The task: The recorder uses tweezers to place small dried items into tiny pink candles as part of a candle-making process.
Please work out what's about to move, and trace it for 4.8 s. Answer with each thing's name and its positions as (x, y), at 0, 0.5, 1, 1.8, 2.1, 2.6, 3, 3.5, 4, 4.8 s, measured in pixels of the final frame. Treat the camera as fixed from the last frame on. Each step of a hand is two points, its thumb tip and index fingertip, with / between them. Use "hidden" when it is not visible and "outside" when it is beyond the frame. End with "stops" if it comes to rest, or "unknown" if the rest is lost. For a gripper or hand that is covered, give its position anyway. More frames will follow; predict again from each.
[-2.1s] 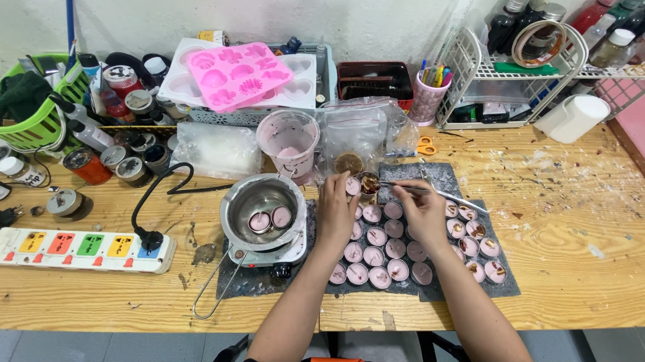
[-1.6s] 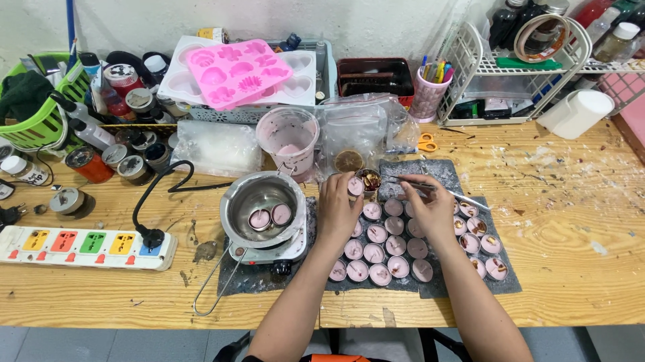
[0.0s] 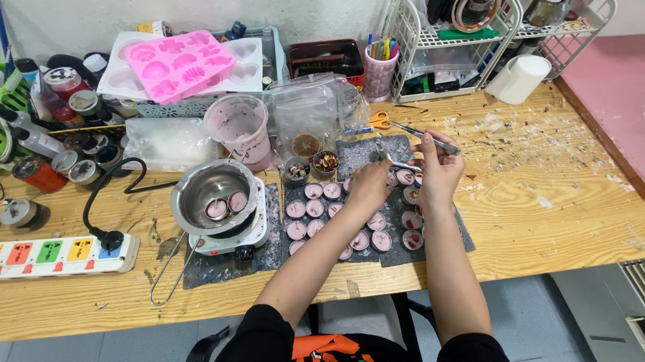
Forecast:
metal tweezers: (427, 137) (427, 138) (429, 138) (428, 138) (430, 137) (430, 137) (428, 137) (431, 138) (432, 137) (387, 174)
pink tealight candle: (411, 219) (411, 219) (411, 219) (411, 219) (411, 219) (411, 219) (411, 219) (415, 222) (419, 225) (331, 170)
left hand: (390, 190)/(388, 163) (396, 189)/(398, 165) (401, 192)/(401, 166) (394, 213)/(404, 186) (400, 213)/(414, 185) (404, 211)/(408, 191) (391, 229)/(405, 207) (413, 263)/(418, 213) (417, 251)/(420, 207) (339, 182)/(331, 154)
right hand: (427, 136)/(427, 131) (426, 136)/(427, 131) (428, 135)/(429, 132) (427, 136)/(428, 132) (430, 135)/(431, 131) (431, 135)/(431, 131) (429, 135)/(429, 132) (430, 134)/(431, 131) (430, 133)/(430, 129) (371, 177)/(370, 170)

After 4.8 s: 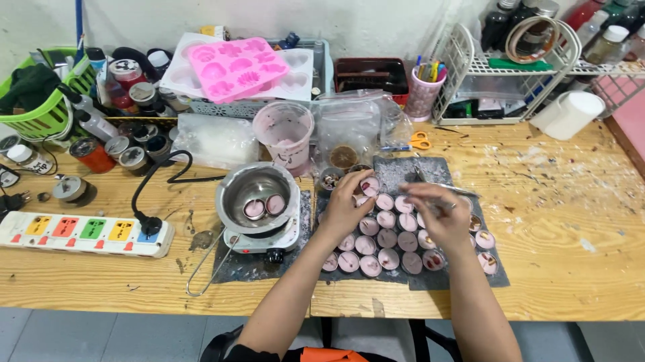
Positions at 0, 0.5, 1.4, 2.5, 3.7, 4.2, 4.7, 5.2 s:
metal tweezers: (427, 198) (405, 202) (411, 179) (513, 164) (472, 230) (460, 223) (454, 219) (436, 217)
pink tealight candle: (369, 187) (368, 188) (346, 184) (440, 226) (437, 203) stops
pink tealight candle: hidden hidden hidden hidden (459, 240) (440, 227) (439, 219) (429, 220)
left hand: (375, 199)/(370, 171) (374, 204)/(371, 176) (356, 199)/(346, 175) (436, 241)/(441, 214) (432, 213)/(434, 186) (429, 213)/(435, 190) (423, 230)/(434, 204) (389, 222)/(400, 208)
right hand: (410, 199)/(411, 192) (398, 206)/(396, 198) (402, 180)/(402, 177) (519, 163)/(517, 161) (452, 253)/(474, 242) (440, 241)/(461, 235) (436, 232)/(453, 225) (422, 230)/(432, 218)

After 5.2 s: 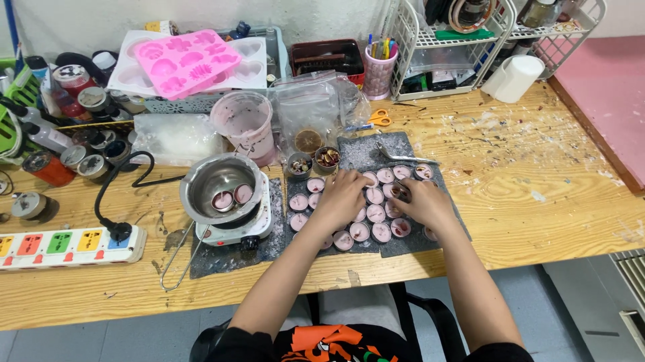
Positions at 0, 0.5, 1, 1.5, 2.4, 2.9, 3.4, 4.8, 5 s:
metal tweezers: (404, 187) (399, 183) (381, 172) (379, 166) (356, 181) (355, 196) (371, 171) (395, 145) (436, 129)
pink tealight candle: (398, 191) (398, 193) (358, 176) (329, 174) (322, 171) (321, 172) (318, 172) (335, 172) (361, 188)
left hand: (360, 198)/(369, 183) (353, 201)/(358, 189) (360, 185)/(357, 165) (314, 162)/(337, 160) (307, 165)/(330, 165) (307, 166)/(331, 170) (305, 169)/(325, 168) (337, 172)/(324, 157) (369, 197)/(360, 168)
right hand: (392, 201)/(401, 189) (395, 199)/(404, 193) (367, 184)/(375, 179) (378, 146)/(362, 146) (344, 186)/(345, 176) (337, 192)/(337, 183) (352, 171)/(351, 167) (377, 146)/(376, 140) (420, 125)/(421, 121)

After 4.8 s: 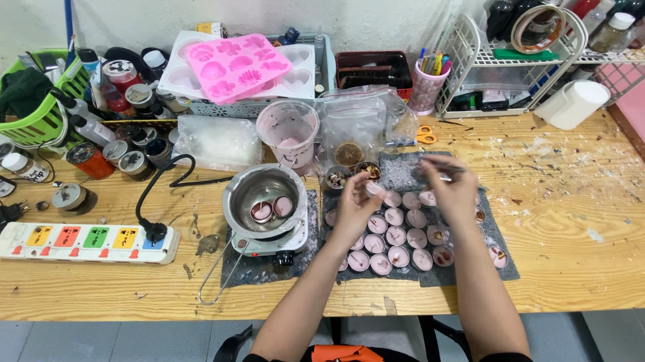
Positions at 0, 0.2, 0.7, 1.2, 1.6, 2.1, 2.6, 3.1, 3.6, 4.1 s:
metal tweezers: (443, 168) (493, 157) (499, 155) (504, 157) (496, 158) (498, 160) (435, 199) (416, 205) (414, 204) (420, 201)
pink tealight candle: (375, 189) (403, 211) (464, 217) stops
pink tealight candle: (437, 234) (437, 234) (437, 234) (441, 239) (440, 241) (448, 229) (383, 190) (381, 189) (377, 186) (375, 185)
left hand: (379, 191)/(365, 173) (411, 221)/(404, 189) (438, 225)/(454, 201) (439, 251)/(446, 229) (433, 258)/(447, 234) (447, 249)/(450, 228) (396, 202)/(384, 179) (392, 198)/(380, 177) (386, 196)/(375, 175) (386, 193)/(371, 175)
right hand: (424, 168)/(423, 161) (476, 150)/(476, 146) (492, 149)/(490, 146) (494, 149)/(489, 148) (487, 152)/(484, 152) (490, 154)/(484, 154) (417, 195)/(422, 193) (399, 202)/(407, 197) (397, 203)/(404, 197) (402, 197)/(408, 192)

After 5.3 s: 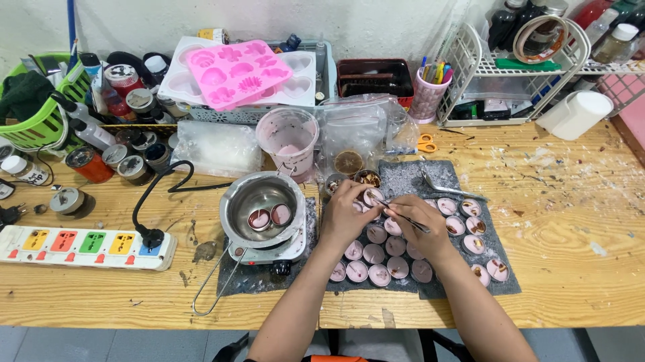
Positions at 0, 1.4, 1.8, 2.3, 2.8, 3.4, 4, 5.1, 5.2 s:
metal tweezers: (403, 216) (414, 186) (451, 182) (487, 174) (488, 174) (505, 183) (421, 215) (407, 189) (406, 187)
pink tealight candle: (373, 197) (366, 198) (384, 213) (449, 254) (456, 246) (465, 234) hidden hidden hidden
pink tealight candle: (447, 276) (447, 276) (447, 276) (447, 276) (451, 277) (415, 215) (380, 194) (363, 192) (367, 192)
left hand: (379, 207)/(371, 186) (373, 208)/(359, 185) (391, 224)/(381, 197) (447, 264)/(462, 245) (441, 292)/(457, 270) (421, 235)/(427, 205) (383, 207)/(380, 178) (367, 204)/(361, 174) (369, 204)/(364, 175)
right hand: (387, 214)/(394, 209) (400, 184)/(400, 180) (434, 179)/(434, 175) (477, 169)/(473, 167) (478, 169)/(475, 166) (492, 174)/(491, 176) (405, 213)/(413, 210) (395, 184)/(398, 184) (393, 186)/(398, 183)

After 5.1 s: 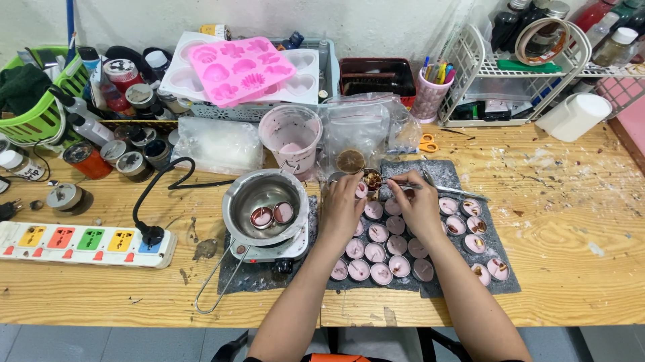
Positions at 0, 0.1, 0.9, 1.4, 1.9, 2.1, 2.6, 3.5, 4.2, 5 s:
metal tweezers: (403, 186) (403, 184) (408, 197) (418, 191) (418, 187) (422, 186) (402, 182) (398, 185) (390, 175) (392, 170)
pink tealight candle: (360, 189) (363, 189) (370, 187) (372, 187) (373, 188) (370, 188) (350, 184) (358, 195) (373, 210) (374, 211)
left hand: (364, 201)/(358, 171) (366, 201)/(361, 173) (373, 197)/(366, 171) (376, 199)/(368, 172) (379, 200)/(371, 176) (375, 198)/(367, 175) (355, 195)/(344, 169) (364, 205)/(350, 179) (378, 221)/(366, 202) (378, 224)/(366, 205)
right hand: (391, 182)/(394, 181) (390, 183)/(394, 180) (395, 195)/(401, 193) (408, 188)/(411, 189) (412, 182)/(413, 186) (417, 179)/(416, 185) (388, 182)/(392, 181) (385, 184)/(387, 178) (378, 175)/(383, 174) (379, 167)/(384, 171)

